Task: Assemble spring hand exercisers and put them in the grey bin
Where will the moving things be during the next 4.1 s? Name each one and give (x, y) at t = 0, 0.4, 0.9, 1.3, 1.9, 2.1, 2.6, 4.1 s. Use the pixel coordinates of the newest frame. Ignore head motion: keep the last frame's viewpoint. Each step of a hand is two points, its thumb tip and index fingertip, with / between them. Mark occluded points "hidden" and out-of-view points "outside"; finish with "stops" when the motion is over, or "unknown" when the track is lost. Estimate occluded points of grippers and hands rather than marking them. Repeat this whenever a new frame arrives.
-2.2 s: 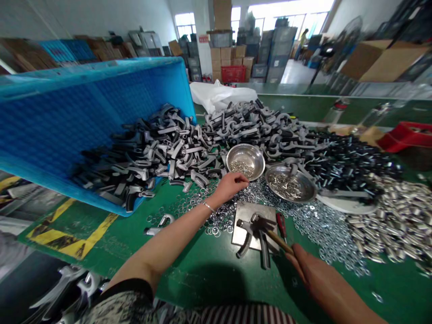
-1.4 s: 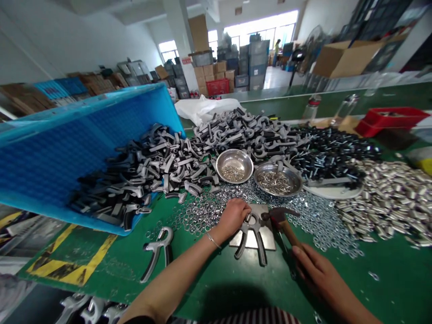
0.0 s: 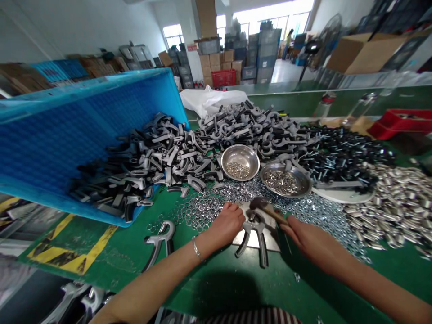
wooden-handled claw hammer: (278, 217) (280, 236) (291, 246) (302, 257) stops
grey and black hand exerciser: (254, 231) (252, 233) (159, 237) stops
grey and black short handle piece: hidden hidden hidden (172, 187) (203, 193) (229, 198) (275, 208) (233, 231)
small steel spring: hidden hidden hidden hidden (350, 208) (339, 207) (315, 215) (251, 248)
left hand: (244, 225)/(242, 226) (243, 231)/(240, 229) (146, 231)/(149, 222) (176, 195)/(180, 188) (221, 205)/(223, 198) (288, 216)/(291, 217) (286, 215)/(286, 215) (237, 239)/(236, 241)
right hand: (283, 225)/(284, 230) (292, 252)/(292, 253) unknown

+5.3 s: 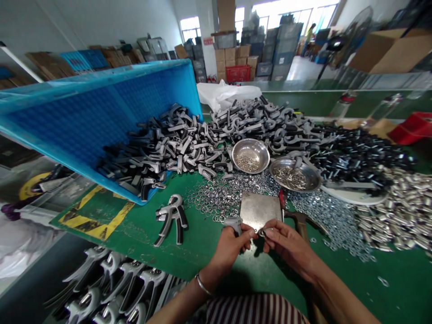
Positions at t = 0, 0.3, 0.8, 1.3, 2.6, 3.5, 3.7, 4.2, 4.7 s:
grey and black short handle piece: (234, 226) (233, 227) (241, 229) (248, 224) (218, 211) (253, 214) (253, 213) (275, 214) (265, 213)
small steel spring: (262, 234) (260, 235) (270, 227) (271, 228) (214, 203) (246, 200) (245, 202) (268, 202) (255, 194)
left hand: (258, 231)/(256, 237) (258, 233)/(256, 236) (245, 239)/(248, 228) (250, 232)/(253, 214) (221, 201)/(225, 207) (253, 201)/(255, 203) (256, 203)/(255, 204) (279, 202)/(276, 211) (265, 195)/(267, 205)
right hand: (266, 230)/(264, 234) (265, 232)/(262, 235) (271, 228)/(269, 222) (272, 229)/(271, 225) (239, 196)/(236, 198) (259, 216)/(256, 211) (261, 220)/(250, 207) (339, 169)/(340, 165) (335, 170)/(332, 166)

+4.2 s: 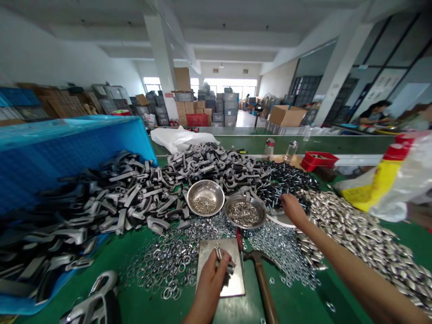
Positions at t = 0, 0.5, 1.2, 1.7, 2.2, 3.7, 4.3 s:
grey and black short handle piece: (227, 266) (217, 269) (212, 281) (208, 293) (202, 302) (197, 297) (204, 301)
small steel spring: (219, 254) (205, 247) (200, 263) (206, 284) (197, 293) (188, 280) (202, 294)
black-knobbed adjusting screw: hidden (276, 196) (224, 281) (219, 301) (211, 314) (206, 301) (212, 309)
left hand: (228, 251)/(229, 261) (215, 247)/(220, 255) (210, 264)/(214, 269) (212, 286)/(214, 288) (204, 291)/(206, 296) (197, 280)/(198, 289) (207, 292)/(207, 298)
right hand: (275, 200)/(275, 196) (269, 204)/(268, 200) (225, 290)/(221, 281) (218, 286)/outside (211, 298)/outside (201, 307)/(209, 309) (210, 305)/outside

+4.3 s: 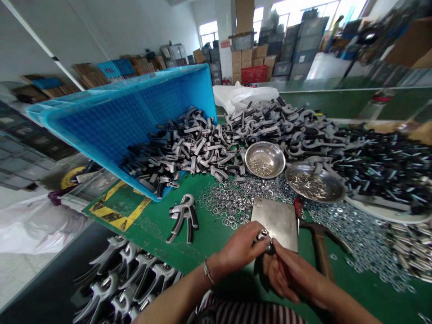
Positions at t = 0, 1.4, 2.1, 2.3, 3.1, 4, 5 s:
wooden-handled claw hammer: (323, 257) (323, 257) (320, 256) (320, 256) (329, 258) (313, 226) (326, 245)
grey and black short handle piece: (263, 239) (275, 231) (273, 213) (273, 213) (272, 214) stops
small steel spring: (262, 234) (273, 223) (284, 207) (284, 207) (282, 208) (280, 217) (286, 214)
black-knobbed adjusting screw: (270, 248) (283, 240) hidden hidden hidden hidden hidden
left hand: (268, 234)/(265, 239) (279, 229)/(282, 234) (305, 187)/(306, 189) (306, 185)/(308, 189) (275, 201)/(271, 205) (276, 229)/(269, 196) (259, 130)/(255, 126)
right hand: (270, 244)/(266, 266) (287, 241)/(279, 257) unknown

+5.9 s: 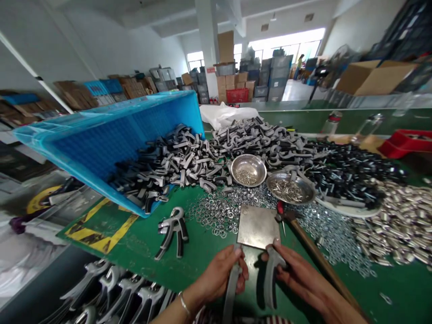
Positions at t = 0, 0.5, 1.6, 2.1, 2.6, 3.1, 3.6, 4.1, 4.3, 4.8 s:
wooden-handled claw hammer: (314, 255) (314, 255) (314, 255) (314, 255) (314, 255) (314, 255) (308, 243) (303, 233) (306, 228) (285, 232)
grey and black short handle piece: (271, 273) (265, 271) (264, 270) (260, 237) (260, 237) (260, 237) (260, 237) (264, 236) (265, 237) (270, 238)
grey hooked handle piece: (233, 281) (242, 273) (244, 264) (255, 220) (255, 220) (255, 220) (255, 220) (263, 220) (264, 220) (260, 224)
small steel spring: (277, 244) (265, 239) (272, 238) (268, 223) (268, 223) (268, 223) (268, 223) (268, 223) (269, 223) hidden
left hand: (239, 247)/(242, 256) (255, 231)/(255, 241) (270, 233)/(270, 234) (281, 188)/(280, 190) (281, 189)/(281, 191) (254, 209)/(256, 208) (252, 216)/(251, 220) (263, 221)/(261, 222) (266, 227)/(263, 227) (263, 236)/(256, 208)
right hand: (273, 240)/(266, 249) (263, 244)/(266, 253) (266, 238)/(261, 238) (284, 191)/(285, 189) (287, 184)/(283, 185) (274, 215)/(276, 219) (270, 214)/(272, 218) (302, 237)/(308, 241) (301, 234)/(299, 231) (284, 233)/(282, 235)

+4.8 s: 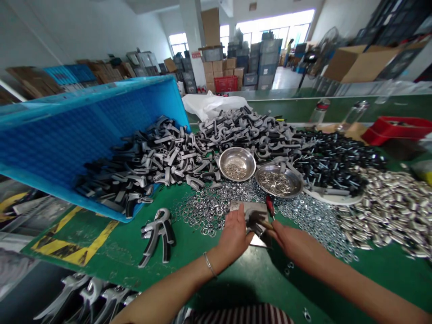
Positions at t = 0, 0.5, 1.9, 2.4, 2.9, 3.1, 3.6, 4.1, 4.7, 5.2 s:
wooden-handled claw hammer: (273, 229) hidden (308, 237) stops
grey hooked handle piece: (249, 221) (244, 226) (242, 224) stops
red-handled screwdriver: (271, 209) (271, 209) (259, 205) (263, 192) (263, 204) (259, 209) (255, 213) (260, 200) (254, 207) (257, 198)
left hand: (252, 232)/(245, 205) (244, 217)/(241, 205) (248, 233)/(243, 214) stops
right hand: (273, 229)/(272, 231) (292, 221)/(291, 222) (254, 206)/(256, 210) (257, 194)/(254, 199) (258, 205)/(260, 206) (253, 210)/(256, 211) (250, 218)/(251, 220) (254, 203)/(255, 204) (246, 210)/(251, 211) (254, 197)/(256, 200)

